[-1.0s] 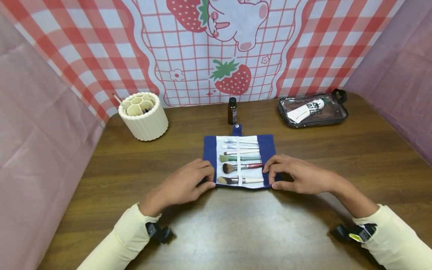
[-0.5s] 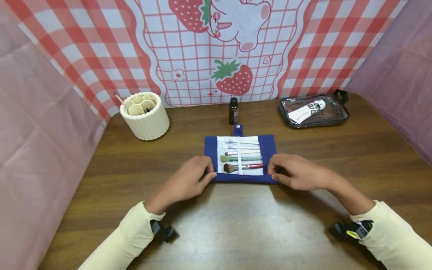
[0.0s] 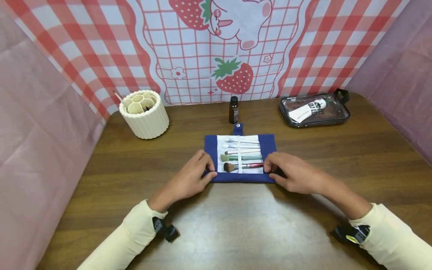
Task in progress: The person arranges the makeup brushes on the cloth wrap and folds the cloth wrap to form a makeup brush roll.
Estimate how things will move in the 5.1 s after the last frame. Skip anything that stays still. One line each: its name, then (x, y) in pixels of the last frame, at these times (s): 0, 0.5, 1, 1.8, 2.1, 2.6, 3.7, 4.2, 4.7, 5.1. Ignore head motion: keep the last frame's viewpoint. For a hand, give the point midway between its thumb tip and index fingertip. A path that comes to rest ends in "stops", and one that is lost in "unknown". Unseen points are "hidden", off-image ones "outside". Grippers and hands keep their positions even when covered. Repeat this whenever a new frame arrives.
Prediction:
left hand: (214, 172) (218, 179) (217, 175) (217, 166) (217, 172) (216, 169) (213, 167) (213, 172) (213, 167) (212, 162)
right hand: (267, 174) (266, 181) (265, 175) (266, 168) (265, 173) (267, 168) (269, 164) (270, 170) (271, 163) (270, 156)

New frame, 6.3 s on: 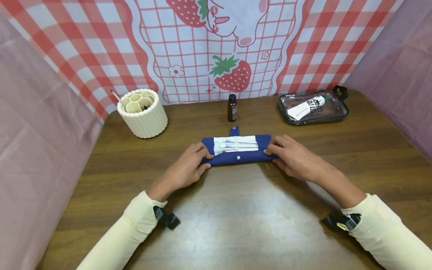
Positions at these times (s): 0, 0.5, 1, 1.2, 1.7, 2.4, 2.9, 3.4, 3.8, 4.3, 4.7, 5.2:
blue cloth makeup brush wrap: (238, 151) (238, 152) (239, 157) (239, 157) (238, 158) (237, 161) (237, 161) (236, 161) (236, 160) (236, 160) (235, 161) hidden
left hand: (211, 161) (210, 159) (210, 159) (210, 155) (212, 154) (209, 162) (215, 159) (220, 159) stops
right hand: (269, 157) (268, 155) (268, 158) (268, 158) (269, 160) (259, 156) (255, 157) (239, 156) (240, 159) (239, 160) (239, 165) unknown

